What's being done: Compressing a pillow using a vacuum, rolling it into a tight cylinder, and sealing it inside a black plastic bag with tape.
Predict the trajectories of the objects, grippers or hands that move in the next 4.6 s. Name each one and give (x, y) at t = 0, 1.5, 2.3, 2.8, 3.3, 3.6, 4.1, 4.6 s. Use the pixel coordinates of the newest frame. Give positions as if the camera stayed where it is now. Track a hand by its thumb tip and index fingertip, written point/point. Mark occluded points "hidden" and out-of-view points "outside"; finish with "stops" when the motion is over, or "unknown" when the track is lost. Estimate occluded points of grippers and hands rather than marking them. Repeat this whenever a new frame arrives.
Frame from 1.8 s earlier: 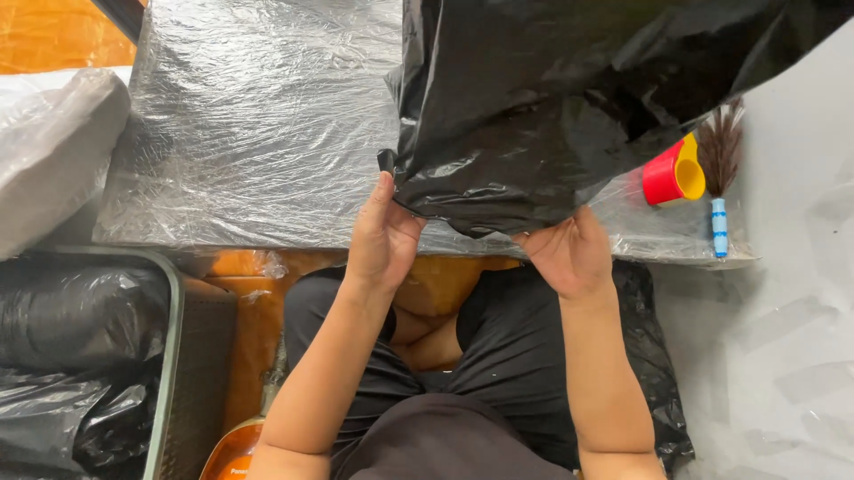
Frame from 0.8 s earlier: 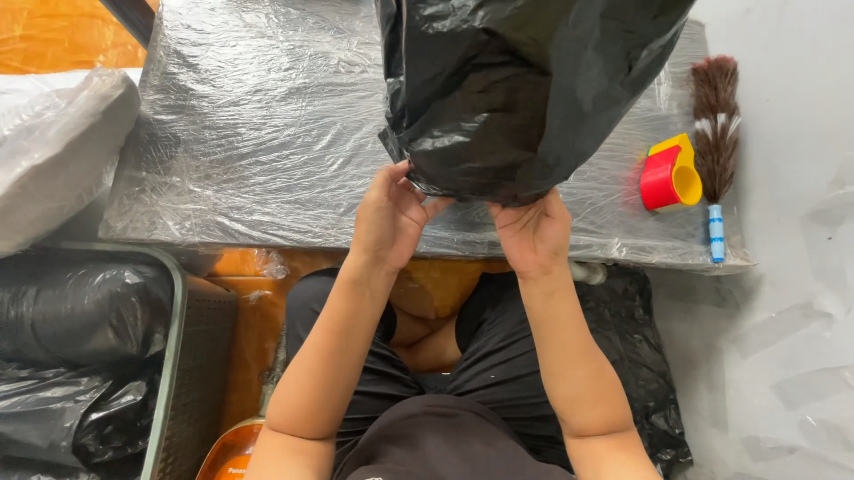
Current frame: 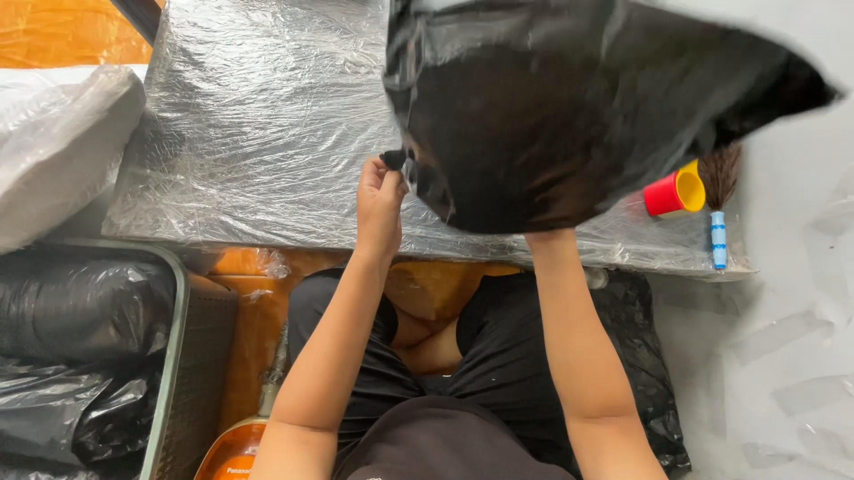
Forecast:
pillow wrapped in black plastic bag: (534, 120) (462, 240) (467, 240) (466, 240) (464, 233) (460, 235) (461, 230) (534, 134)
left hand: (404, 169)/(402, 162) (409, 228)/(410, 225) (438, 240)/(433, 231) (444, 225)/(438, 214) (440, 210)/(405, 209) (416, 215)/(396, 220) (404, 216)/(397, 219) (395, 143)/(399, 154)
right hand: (547, 161)/(538, 164) (502, 248)/(500, 228) (502, 247)/(492, 227) (502, 236)/(501, 233) (501, 220)/(501, 215) (506, 234)/(514, 241) (517, 222)/(512, 238) (565, 158)/(550, 162)

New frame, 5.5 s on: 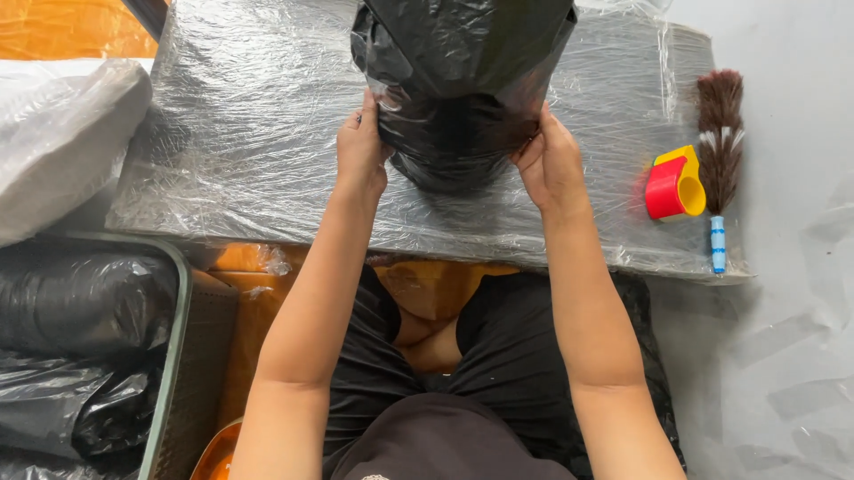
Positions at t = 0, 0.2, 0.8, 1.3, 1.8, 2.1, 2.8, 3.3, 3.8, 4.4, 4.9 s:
pillow wrapped in black plastic bag: (460, 83) (460, 84) (483, 76) (485, 218) (475, 216) (481, 219) (478, 220) (470, 224) (465, 225) (488, 81) (468, 78)
left hand: (366, 93)/(388, 103) (379, 97)/(384, 122) (384, 119)/(391, 130) (412, 157)/(410, 163) (421, 175)/(425, 167) (440, 195)/(436, 185) (443, 149)/(441, 148) (422, 161)/(412, 166) (406, 160)/(407, 165) (395, 111)/(407, 128) (395, 119)/(410, 144)
right hand: (547, 106)/(519, 104) (539, 107)/(532, 117) (524, 121)/(515, 115) (532, 174)/(529, 169) (542, 179)/(535, 176) (523, 190)/(526, 190) (523, 158)/(521, 158) (528, 169)/(525, 176) (523, 169)/(519, 184) (545, 120)/(534, 129) (534, 129)/(533, 133)

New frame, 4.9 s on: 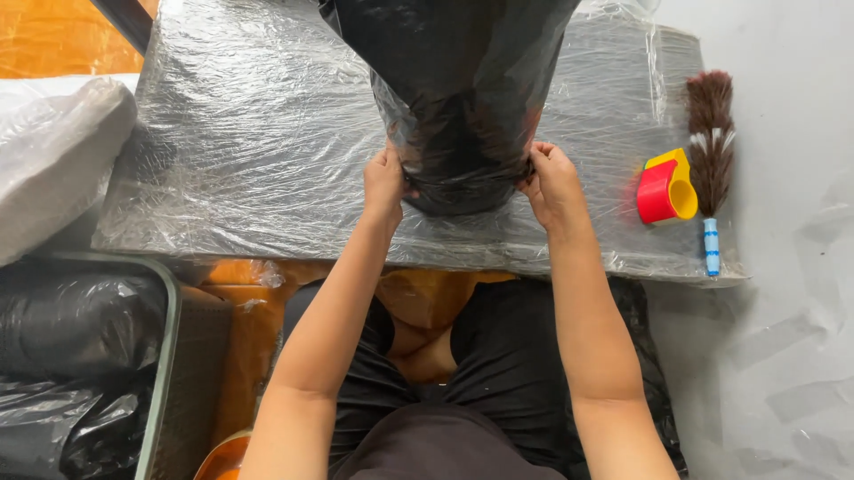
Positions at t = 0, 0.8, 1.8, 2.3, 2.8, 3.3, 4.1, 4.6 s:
pillow wrapped in black plastic bag: (463, 93) (475, 98) (474, 95) (461, 103) (446, 149) (447, 147) (425, 148) (426, 141)
left hand: (391, 135)/(407, 159) (407, 174)/(404, 180) (405, 161)/(402, 174) (403, 193)/(403, 164) (383, 191)/(389, 206) (420, 189)/(412, 168) (439, 244)/(394, 204) (355, 230)/(346, 195)
right hand: (530, 142)/(529, 146) (537, 163)/(537, 179) (521, 142)/(521, 153) (514, 160)/(504, 144) (508, 178)/(499, 179) (499, 180)/(497, 170) (493, 200)/(481, 201) (397, 253)/(397, 207)

